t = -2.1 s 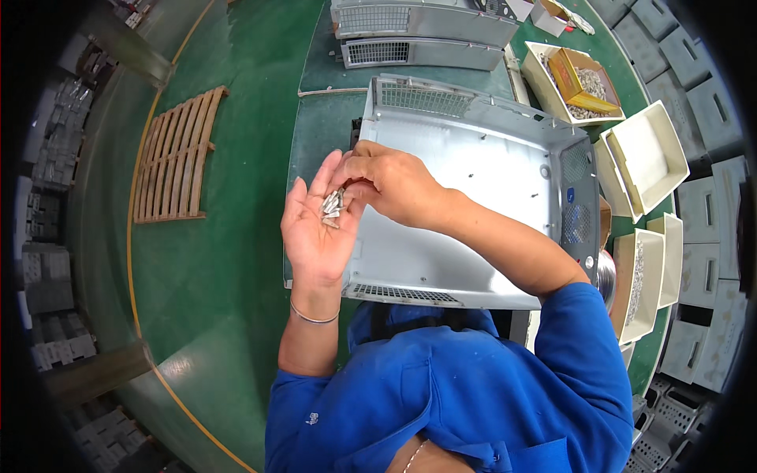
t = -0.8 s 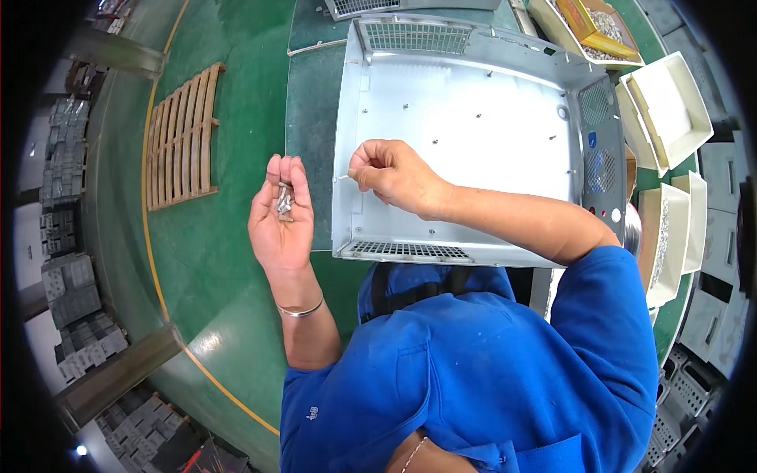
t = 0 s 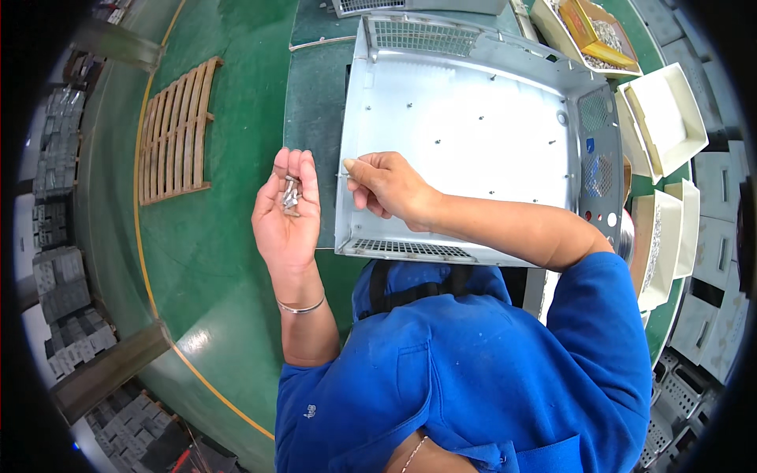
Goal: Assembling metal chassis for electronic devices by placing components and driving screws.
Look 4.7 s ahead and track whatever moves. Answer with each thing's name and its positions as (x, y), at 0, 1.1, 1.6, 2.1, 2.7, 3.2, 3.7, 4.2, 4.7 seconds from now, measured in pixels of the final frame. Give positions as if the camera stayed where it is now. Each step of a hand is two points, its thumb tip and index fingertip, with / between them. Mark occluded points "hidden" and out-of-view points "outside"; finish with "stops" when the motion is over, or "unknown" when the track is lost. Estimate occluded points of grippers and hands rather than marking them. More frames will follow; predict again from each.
bunch of small white caps: (291, 196) (306, 203) (295, 214) (303, 211) (313, 207) (343, 209) (376, 211) (410, 208) (422, 206)
small white cap: hidden (312, 172) (380, 241) (386, 253) hidden hidden hidden hidden hidden
small white cap: hidden hidden hidden hidden hidden hidden (387, 197) (492, 234) (497, 258)
left hand: (272, 179)/(281, 152) (268, 173)/(308, 137) (268, 188)/(296, 152) unknown
right hand: (346, 165)/(352, 188) (322, 174)/(321, 169) (387, 232)/(385, 236) (395, 241)/(396, 245) (380, 254)/(399, 253) (384, 258)/(397, 251) (402, 197)/(395, 184) (496, 230)/(494, 232) (502, 262)/(495, 258)

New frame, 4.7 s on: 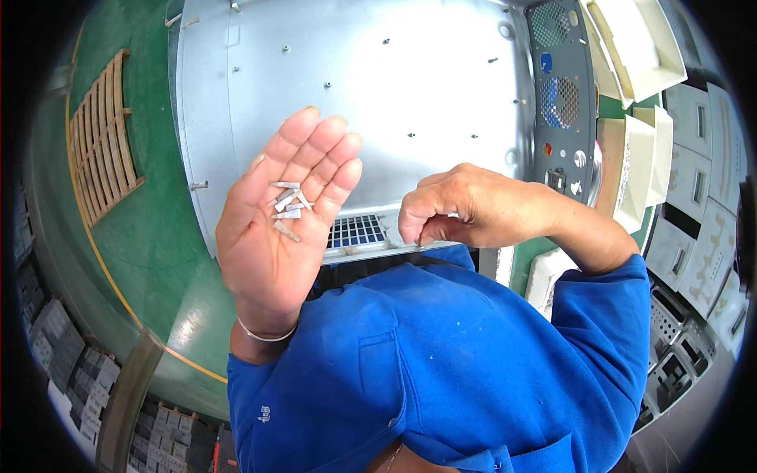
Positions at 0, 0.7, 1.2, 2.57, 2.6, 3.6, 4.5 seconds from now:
bunch of small white caps: (290, 206) (307, 209) hidden (341, 212) (340, 213) (344, 211) (354, 207)
left hand: (251, 161)/(307, 113) (274, 161)/(333, 117) unknown
right hand: (429, 240)/(416, 240) (411, 248)/(434, 234) (411, 249)/(434, 227) (533, 217)/(529, 216) (531, 219)/(527, 218) (523, 229)/(523, 220) (414, 186)/(416, 162)

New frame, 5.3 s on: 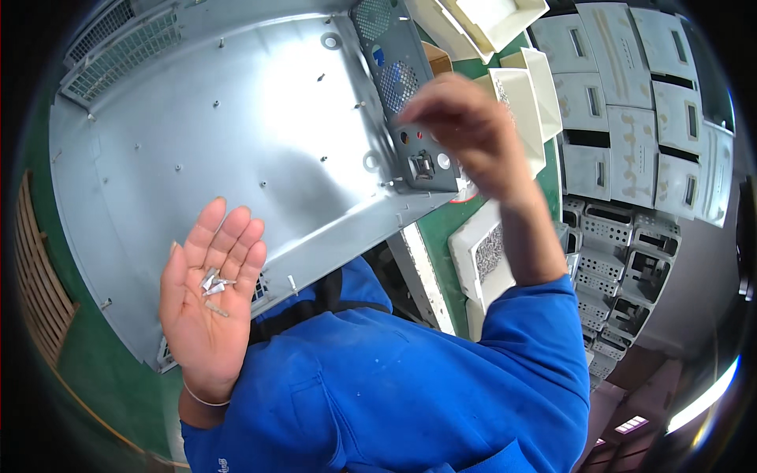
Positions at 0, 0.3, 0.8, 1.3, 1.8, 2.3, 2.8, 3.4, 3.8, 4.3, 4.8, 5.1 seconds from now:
small white cap: (397, 127) (439, 145) (427, 117) hidden hidden hidden hidden hidden (426, 120) (431, 123) (436, 127) (440, 129)
right hand: (426, 125)/(408, 119) (446, 147)/(438, 146) (415, 115)/(409, 101) (421, 118)/(412, 105) (427, 115)/(421, 106) (409, 121)/(406, 115) (424, 116)/(420, 114) (419, 117)/(414, 115) (415, 120)/(408, 117) (266, 244)/(265, 237) (239, 266)/(218, 252) (383, 184)/(374, 163)

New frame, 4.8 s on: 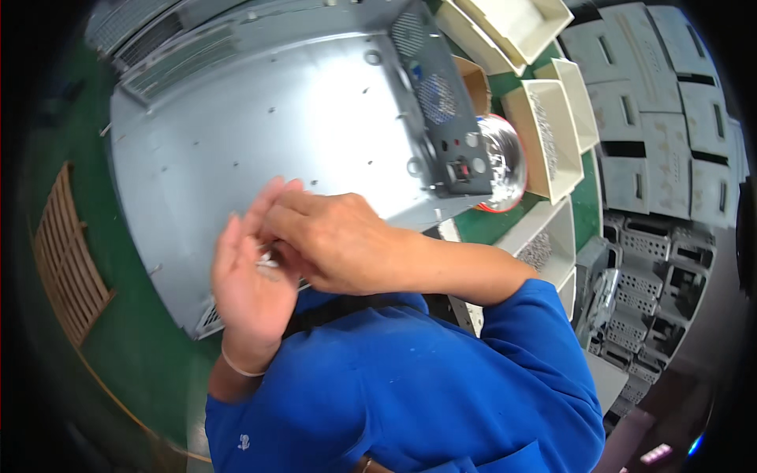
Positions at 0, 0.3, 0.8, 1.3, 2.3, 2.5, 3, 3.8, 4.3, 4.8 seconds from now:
bunch of small white caps: (267, 260) (263, 260) (265, 256) (265, 256) (267, 253) (270, 255) (263, 243) hidden hidden hidden
small white cap: hidden (417, 176) (467, 206) (466, 208) hidden hidden hidden hidden hidden hidden
small white cap: hidden hidden hidden hidden hidden hidden (214, 258) (233, 118) (129, 187) (124, 199)
left hand: (233, 217)/(281, 185) (238, 229)/(273, 196) (243, 233)/(271, 198) (241, 233)/(270, 197) (237, 221)/(276, 190) (232, 215)/(279, 183) (222, 217)/(267, 182) (180, 246)/(186, 253) (196, 239)/(209, 251) (191, 241)/(212, 253)
right hand: (291, 245)/(274, 230) (422, 180)/(415, 163) (471, 202)/(468, 202) (473, 206)/(471, 201) (464, 204)/(477, 195) (405, 189)/(411, 179) (278, 224)/(267, 217) (283, 91)/(278, 92) (170, 149)/(165, 153) (169, 151)/(164, 156)

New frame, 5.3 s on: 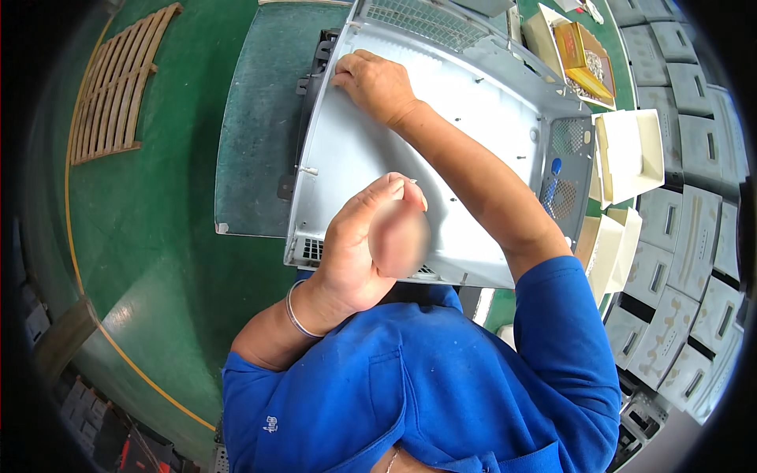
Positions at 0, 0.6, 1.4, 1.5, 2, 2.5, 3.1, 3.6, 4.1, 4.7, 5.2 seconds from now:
bunch of small white caps: hidden hidden hidden (385, 213) (377, 201) (409, 239) hidden hidden hidden hidden (293, 222)
left hand: (391, 179)/(414, 207) (393, 181)/(412, 207) (383, 177)/(408, 197) (379, 175)/(406, 188) (339, 160)/(398, 142) (410, 200)/(449, 200) (303, 228)/(324, 245) unknown
right hand: (340, 77)/(341, 74) (348, 77)/(338, 75) (339, 86)/(341, 74) (339, 90)/(341, 79) (344, 83)/(350, 71) (345, 91)/(343, 82) (420, 121)/(413, 118) (422, 133)/(416, 129) (418, 137)/(410, 129) (404, 137)/(415, 133) (404, 133)/(423, 131)

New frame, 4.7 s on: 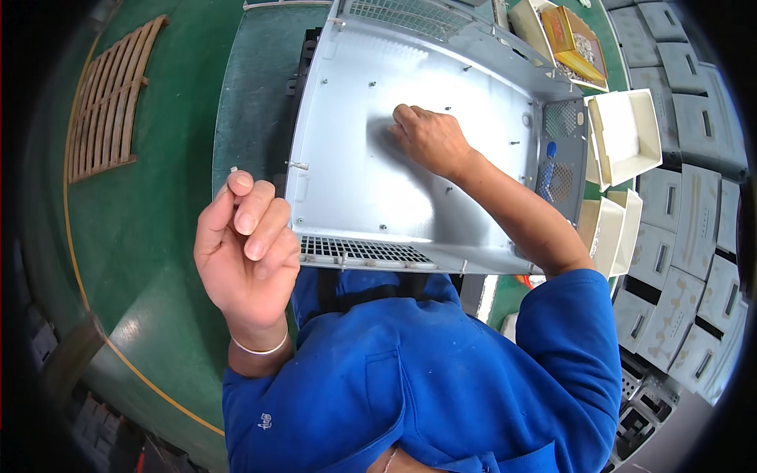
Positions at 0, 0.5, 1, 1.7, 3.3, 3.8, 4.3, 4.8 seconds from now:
bunch of small white caps: hidden (285, 217) (259, 227) (229, 240) (238, 236) (244, 235) (259, 223) (275, 211)
left hand: (223, 188)/(237, 185) (215, 179)/(295, 132) (246, 170)/(318, 147) (181, 228)/(209, 179) (194, 224)/(212, 177) (190, 221)/(232, 168) unknown
right hand: (395, 129)/(406, 125) (395, 125)/(414, 122) (315, 210)/(300, 200) (310, 207)/(308, 206) (304, 227)/(309, 218) (316, 221)/(315, 214) (304, 226)/(314, 215) (322, 173)/(326, 166)

